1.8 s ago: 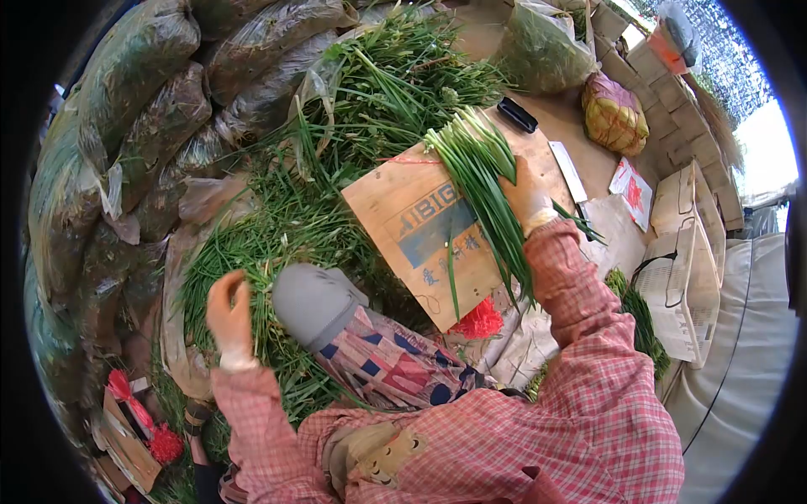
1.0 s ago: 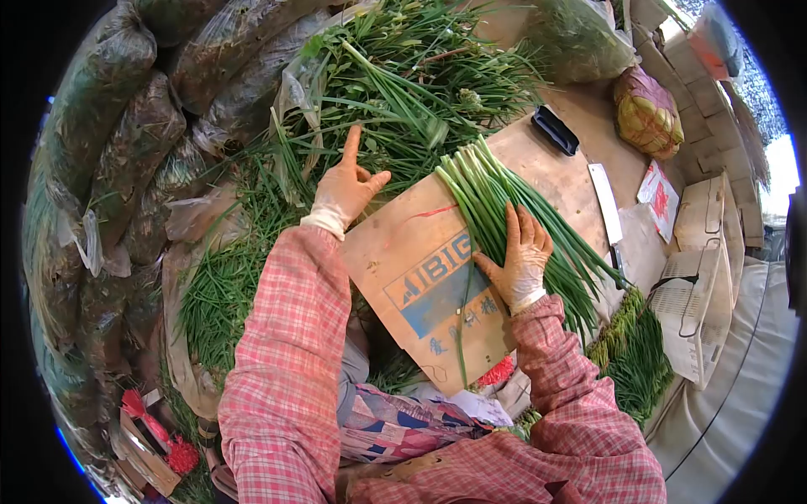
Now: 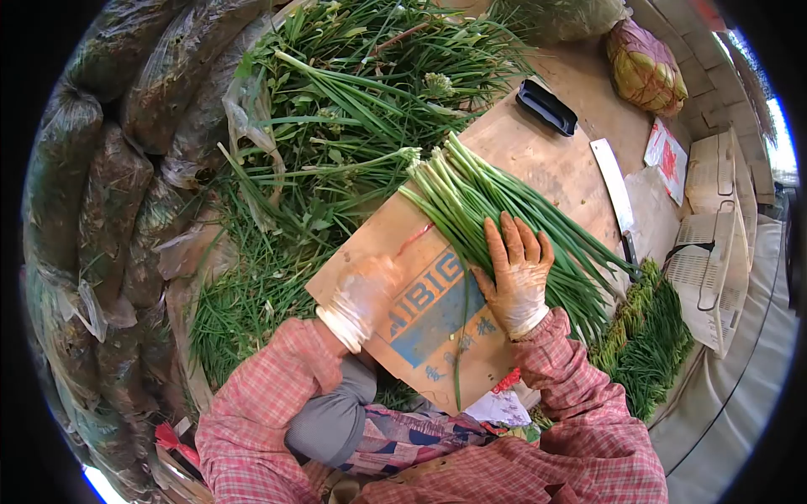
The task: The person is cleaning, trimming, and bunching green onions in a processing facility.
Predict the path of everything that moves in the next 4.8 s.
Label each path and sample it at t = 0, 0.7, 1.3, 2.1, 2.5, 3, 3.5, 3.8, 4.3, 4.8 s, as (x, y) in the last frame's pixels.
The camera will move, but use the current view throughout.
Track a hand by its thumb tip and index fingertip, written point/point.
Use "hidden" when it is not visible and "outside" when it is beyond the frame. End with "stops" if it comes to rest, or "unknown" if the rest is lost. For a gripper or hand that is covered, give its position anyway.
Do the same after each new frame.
trimmed bunch of green onions: (507, 217) (502, 229) (501, 244) (475, 241) hidden hidden hidden hidden hidden hidden
thin red tying string: (414, 239) (413, 286) (412, 335) hidden hidden hidden hidden hidden hidden hidden
left hand: (385, 280)/(384, 275) (405, 285)/(406, 276) (414, 199)/(409, 189) (282, 306)/(277, 265) (227, 395)/(225, 389) (212, 349)/(208, 342) (303, 347)/(295, 328) (318, 342)/(307, 327) (320, 339)/(308, 324) (307, 344)/(300, 326)
right hand: (481, 270)/(490, 221) (487, 269)/(494, 227) (507, 255)/(502, 237) (498, 266)/(496, 239) (208, 381)/(190, 374) (259, 359)/(254, 343) (235, 339)/(234, 332) (229, 301)/(207, 281) (225, 306)/(205, 289) (231, 302)/(211, 278)

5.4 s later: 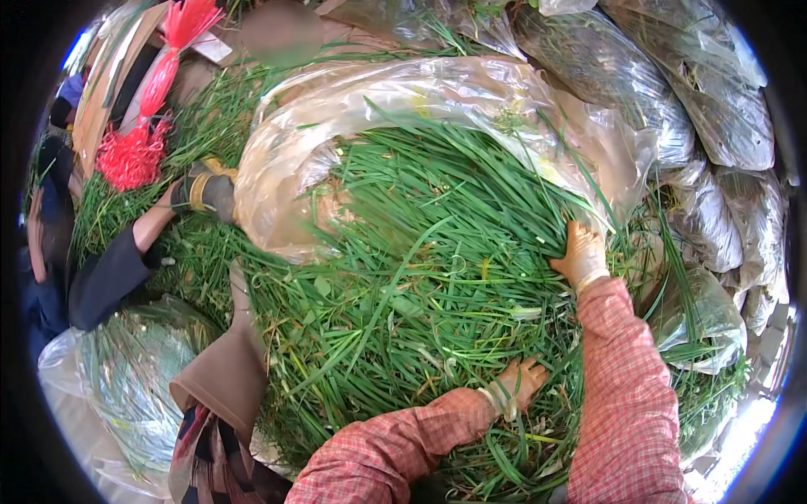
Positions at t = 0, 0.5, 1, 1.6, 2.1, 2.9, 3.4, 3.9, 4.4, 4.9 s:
leafy handful of green onions: (485, 189) (486, 214) (462, 282) (467, 281) (449, 283) (437, 289) (442, 286) (456, 273) (429, 303) (342, 395)
left hand: (526, 380)/(544, 360) (516, 327)/(523, 312) (490, 306)/(501, 298) (491, 339)/(500, 331) (482, 350)/(485, 330) (444, 352)/(452, 317) (457, 349)/(462, 318) (481, 345)/(488, 330) (446, 371)/(470, 359) (390, 453)/(403, 456)
right hand: (554, 261)/(573, 229) (545, 295)/(564, 262) (602, 283)/(596, 278) (485, 374)/(499, 356) (487, 297)/(518, 272) (566, 227)/(570, 203) (491, 293)/(509, 298) (503, 342)/(505, 334) (518, 275)/(507, 232) (590, 334)/(595, 290)

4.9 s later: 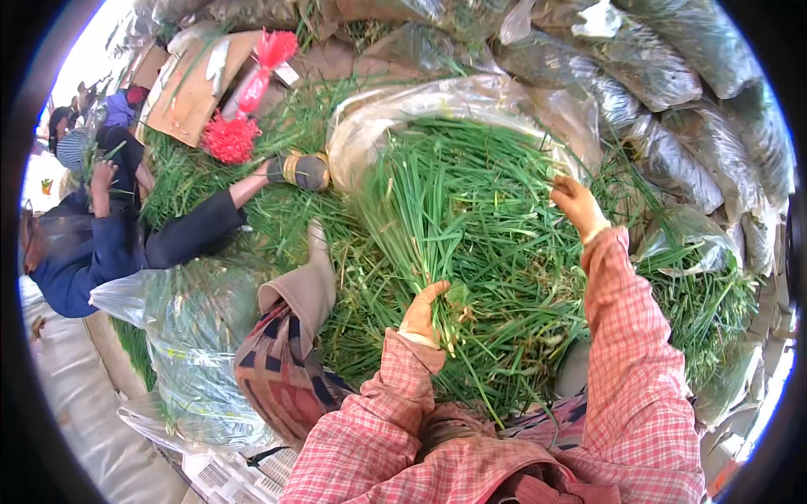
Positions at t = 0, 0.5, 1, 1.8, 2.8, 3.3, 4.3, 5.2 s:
leafy handful of green onions: (414, 233) (487, 232) (628, 492) outside (423, 300) outside (304, 395) (294, 358)
left hand: (443, 284)/(452, 290) (446, 381)/(416, 346) (407, 485)/(392, 417) unknown
right hand: (551, 192)/(554, 180) (413, 406)/(445, 307) outside/(506, 499) (483, 487)/(464, 464) (666, 274)/(666, 268) (711, 295)/(740, 259) (489, 328)/(485, 309) (517, 359)/(507, 354)

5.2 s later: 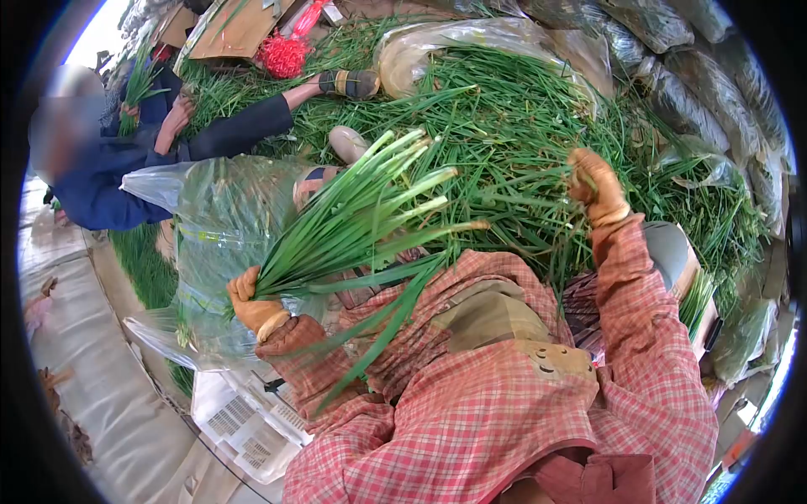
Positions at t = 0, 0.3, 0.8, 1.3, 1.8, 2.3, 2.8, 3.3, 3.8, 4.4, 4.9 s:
leafy handful of green onions: (343, 220) (346, 227) (349, 227) (345, 228) (332, 243) (363, 229) (359, 217) (357, 224) (357, 227) (350, 227) (358, 236)
left hand: (232, 278)/(240, 294) (233, 270)/(241, 288) (230, 279)/(242, 299) (240, 281)/(250, 295) (239, 291)/(252, 302) (262, 287)/(277, 296) (329, 274)/(306, 276) (329, 275)/(304, 274) (317, 284)/(299, 281) (292, 292)/(292, 288) (331, 299)/(302, 294)
right hand: (569, 165)/(560, 165) (444, 184)/(440, 179) (492, 158)/(505, 134) (463, 189)/(463, 196) (377, 212)/(389, 180) (607, 127)/(599, 133) (489, 216)/(481, 193) (449, 255)/(451, 243) (462, 227)/(462, 223) (444, 258)/(443, 253) (476, 242)/(480, 222)

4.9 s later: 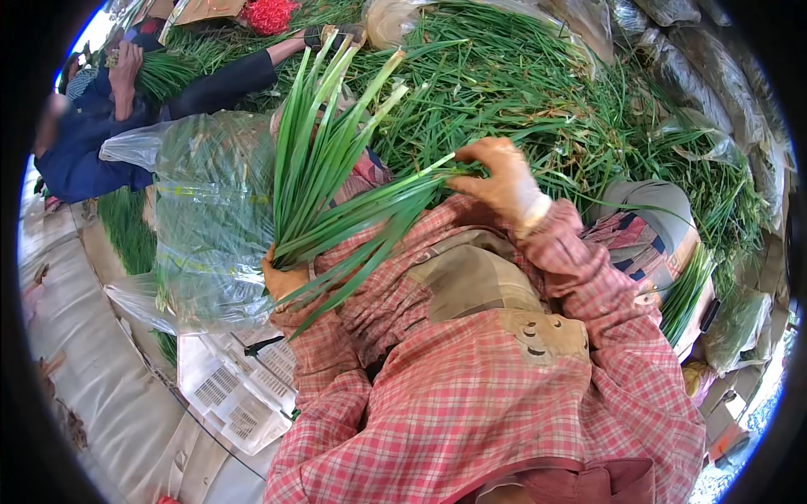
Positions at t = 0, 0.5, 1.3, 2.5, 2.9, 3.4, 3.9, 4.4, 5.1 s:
leafy handful of green onions: (330, 176) (330, 183) (329, 190) (349, 209) (356, 213) (362, 213) (360, 213) (354, 205) (333, 212)
left hand: (304, 249)/(275, 245) (289, 251)/(266, 247) (304, 240)/(286, 232) (215, 222)/(233, 243) (224, 220)/(238, 238) (243, 219)/(253, 233) (252, 225)/(257, 239) (229, 221)/(238, 244) (207, 223)/(225, 246)
right hand: (458, 181)/(463, 159) (448, 192)/(449, 196) (479, 130)/(467, 74) (439, 193)/(423, 189) (470, 189)/(460, 193) (498, 159)/(490, 91) (626, 112)/(619, 115) (416, 147)/(400, 147) (389, 147)/(392, 134)

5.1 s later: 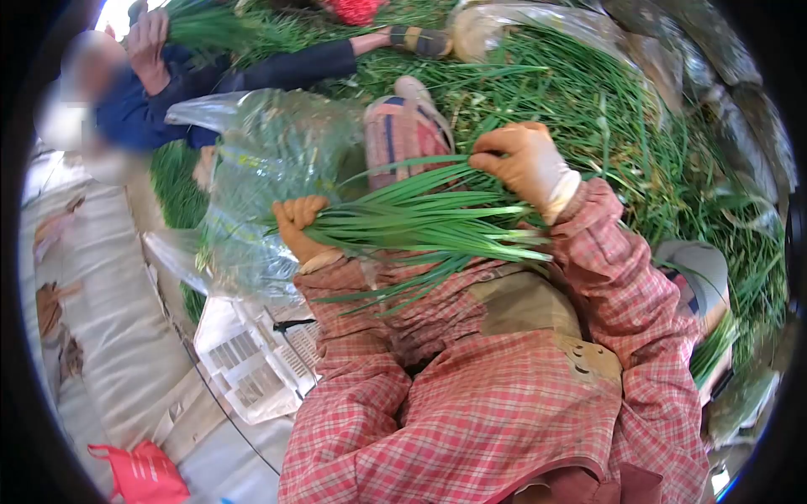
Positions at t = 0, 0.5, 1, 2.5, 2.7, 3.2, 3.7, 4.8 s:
leafy handful of green onions: (410, 217) (375, 183) (635, 197) (716, 198) (668, 166) (645, 196) (658, 256) (580, 126)
left hand: (275, 199)/(290, 225) (180, 164)/(220, 197) (622, 375)/(618, 356) (583, 99)/(555, 60) (686, 135)/(609, 27) (651, 105)/(670, 99) (665, 113)/(673, 117) (288, 81)/(304, 76)
right hand: (478, 168)/(481, 155) (655, 174)/(667, 158) (672, 146)/(589, 104) (691, 262)/(689, 213) (642, 220)/(684, 158) unknown

